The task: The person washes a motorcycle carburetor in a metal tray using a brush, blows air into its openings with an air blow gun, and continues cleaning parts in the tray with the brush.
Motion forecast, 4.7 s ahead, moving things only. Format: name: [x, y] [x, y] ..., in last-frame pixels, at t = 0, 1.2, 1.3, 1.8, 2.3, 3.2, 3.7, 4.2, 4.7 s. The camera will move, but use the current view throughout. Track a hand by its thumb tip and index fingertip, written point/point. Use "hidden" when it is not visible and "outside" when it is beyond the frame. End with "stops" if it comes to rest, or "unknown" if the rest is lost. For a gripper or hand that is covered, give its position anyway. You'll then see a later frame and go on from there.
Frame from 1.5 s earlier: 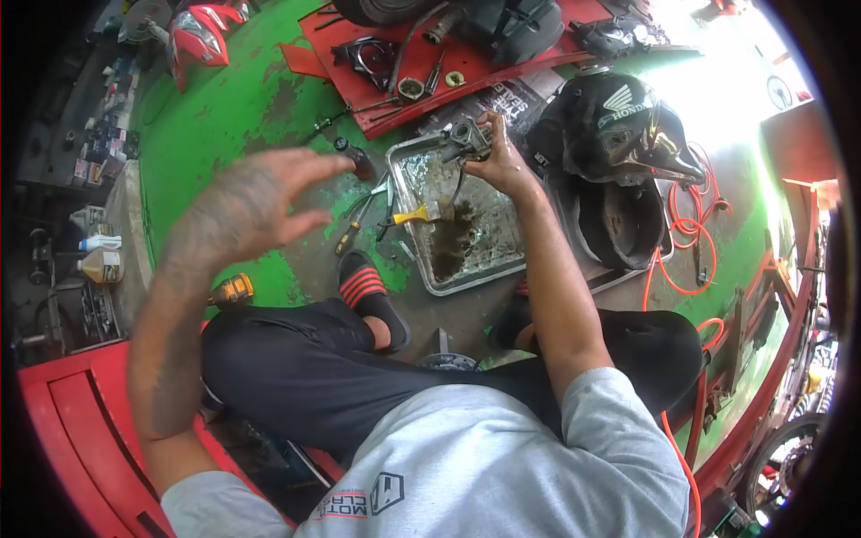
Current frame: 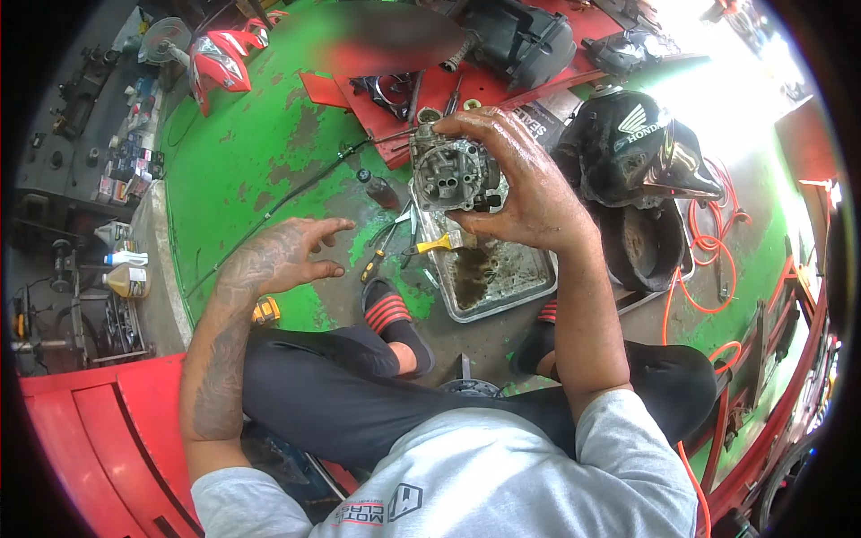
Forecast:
metal carburetor: [453, 169] [544, 215] [546, 224] [550, 223] [551, 224] [556, 232] stops
air blow gun on orange hose: [722, 285] [722, 285] [722, 285] [722, 285] [722, 285] [722, 285] [722, 285] [723, 295] [733, 312]
left hand: [338, 275]/[346, 224] [341, 276]/[360, 222] [340, 276]/[360, 222] [333, 278]/[350, 226] [337, 282]/[354, 228] [341, 267]/[364, 212] [372, 188]/[388, 156] [370, 175]/[364, 176] [506, 160]/[519, 157]
right hand: [467, 210]/[443, 126] [539, 230]/[538, 209] [544, 241]/[548, 211] [539, 239]/[556, 219] [542, 227]/[560, 217] [758, 248]/[759, 232] [757, 264]/[761, 265] [708, 278]/[720, 272] [741, 292]/[743, 300]

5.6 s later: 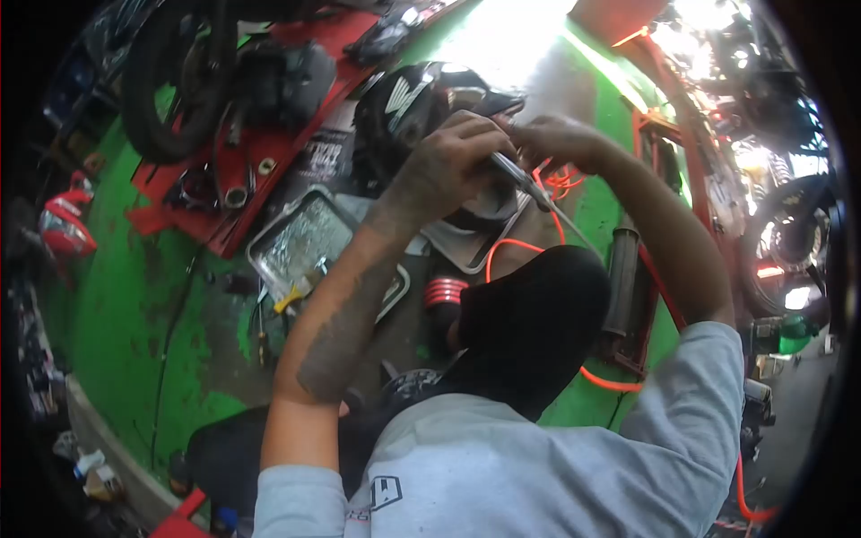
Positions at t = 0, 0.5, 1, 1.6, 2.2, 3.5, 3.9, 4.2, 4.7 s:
metal carburetor: [388, 228] [388, 228] [380, 214] [480, 125] [510, 121] [483, 149] [480, 160] stops
air blow gun on orange hose: [522, 179] [403, 281] [416, 317] [454, 246] [448, 166] [433, 171] [431, 173] [433, 176] [457, 190]
left hand: [495, 176]/[511, 158] [408, 281]/[418, 282] [424, 319]/[428, 322] [462, 256]/[466, 234] [467, 170]/[465, 152] [448, 171]/[445, 161] [444, 173]/[442, 164] [450, 176]/[451, 168] [469, 190]/[467, 178]
right hand: [501, 128]/[512, 152] [422, 225]/[406, 205] [383, 235]/[369, 224] [487, 102]/[470, 112] [522, 105]/[502, 106] [489, 174]/[477, 121] [489, 188]/[472, 129] [492, 191]/[471, 132] [494, 194]/[466, 138]

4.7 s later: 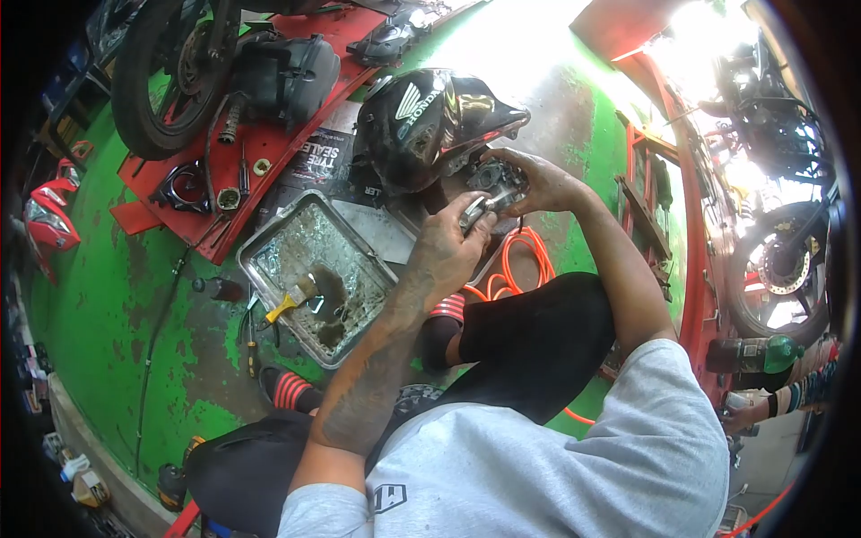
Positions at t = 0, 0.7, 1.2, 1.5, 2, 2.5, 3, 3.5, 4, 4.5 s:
metal carburetor: [499, 182] [506, 182] [500, 186] [502, 185] [502, 188] [500, 189] [493, 185] [515, 157] [525, 150] [528, 153]
air blow gun on orange hose: [476, 211] [464, 211] [456, 202] [457, 201] [461, 202] [472, 207] [465, 210] [458, 203] [462, 198] [466, 205]
left hand: [491, 214]/[487, 199] [482, 214]/[476, 203] [472, 205]/[467, 193] [475, 204]/[471, 191] [481, 206]/[476, 192] [488, 215]/[482, 197] [477, 212]/[479, 198] [476, 207]/[477, 190] [480, 204]/[481, 185] [491, 210]/[489, 192]
right hand: [508, 215]/[483, 155] [513, 212]/[496, 157] [513, 215]/[488, 157] [512, 217]/[485, 158] [510, 218]/[486, 161] [511, 221]/[482, 159] [504, 223]/[489, 166] [530, 137]/[509, 138] [546, 120]/[508, 128] [546, 121]/[511, 133]

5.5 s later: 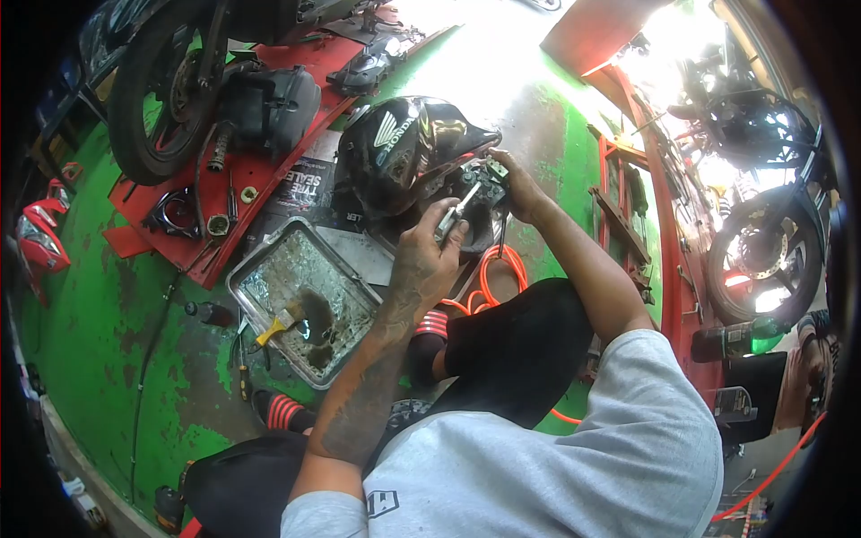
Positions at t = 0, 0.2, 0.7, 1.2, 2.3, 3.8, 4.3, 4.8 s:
right hand: [494, 146]/[473, 166] [495, 148]/[474, 163] [492, 151]/[472, 168] [489, 154]/[470, 168] [488, 156]/[470, 168] [510, 149]/[480, 156] [507, 150]/[481, 155] [483, 164]/[477, 163]

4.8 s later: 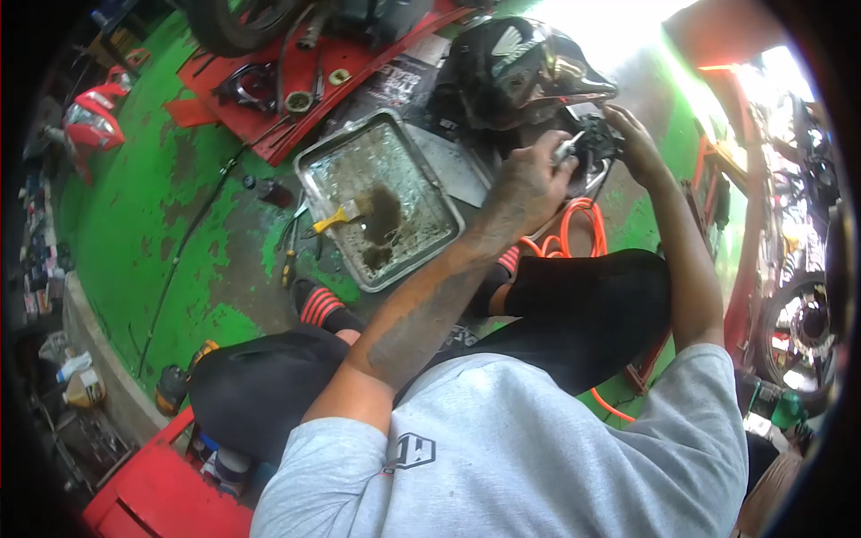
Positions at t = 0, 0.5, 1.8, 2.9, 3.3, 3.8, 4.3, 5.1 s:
metal carburetor: [596, 140] [592, 142] [592, 136] [600, 137] [598, 130] [588, 135] [586, 135] [613, 136]
right hand: [609, 108]/[600, 106] [596, 113]/[591, 109] [589, 117]/[586, 112] [595, 118]/[593, 116] [586, 132]/[590, 114] [578, 157]/[573, 109] [580, 158]/[571, 111] [631, 107]/[600, 105]

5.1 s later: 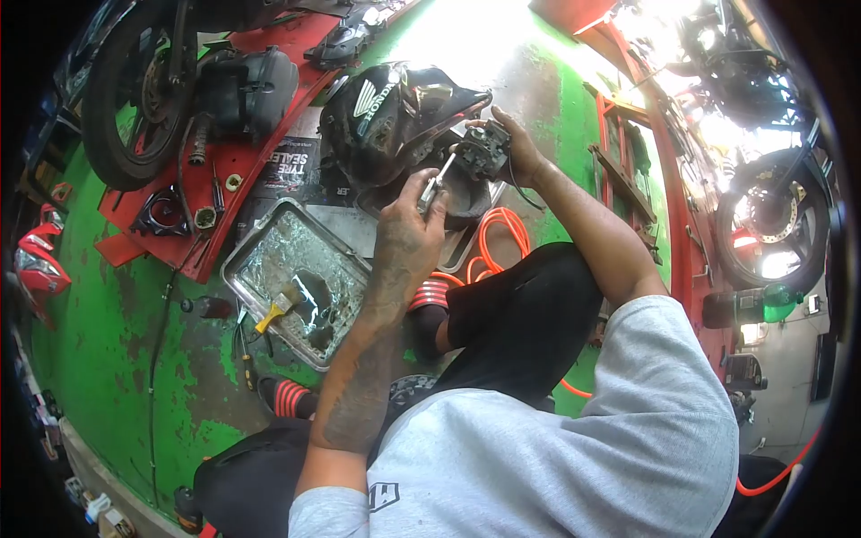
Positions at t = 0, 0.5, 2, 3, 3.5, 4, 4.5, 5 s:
metal carburetor: [483, 148] [483, 145] [474, 162] [523, 105] [528, 110] [498, 89] [473, 94] [468, 98]
air blow gun on orange hose: [430, 192] [429, 188] [443, 198] [457, 124] [452, 140] [432, 165] [398, 156] [409, 153]
left hand: [451, 196]/[444, 178] [445, 192]/[439, 172] [457, 203]/[460, 185] [472, 138]/[476, 117] [459, 150]/[462, 134] [450, 170]/[453, 147] [420, 155]/[421, 134] [429, 155]/[428, 133]
right hand: [490, 113]/[462, 124] [490, 107]/[463, 126] [465, 130]/[458, 145] [537, 80]/[522, 83] [554, 82]/[519, 79] [510, 65]/[484, 67] [488, 74]/[457, 75] [482, 75]/[453, 82]

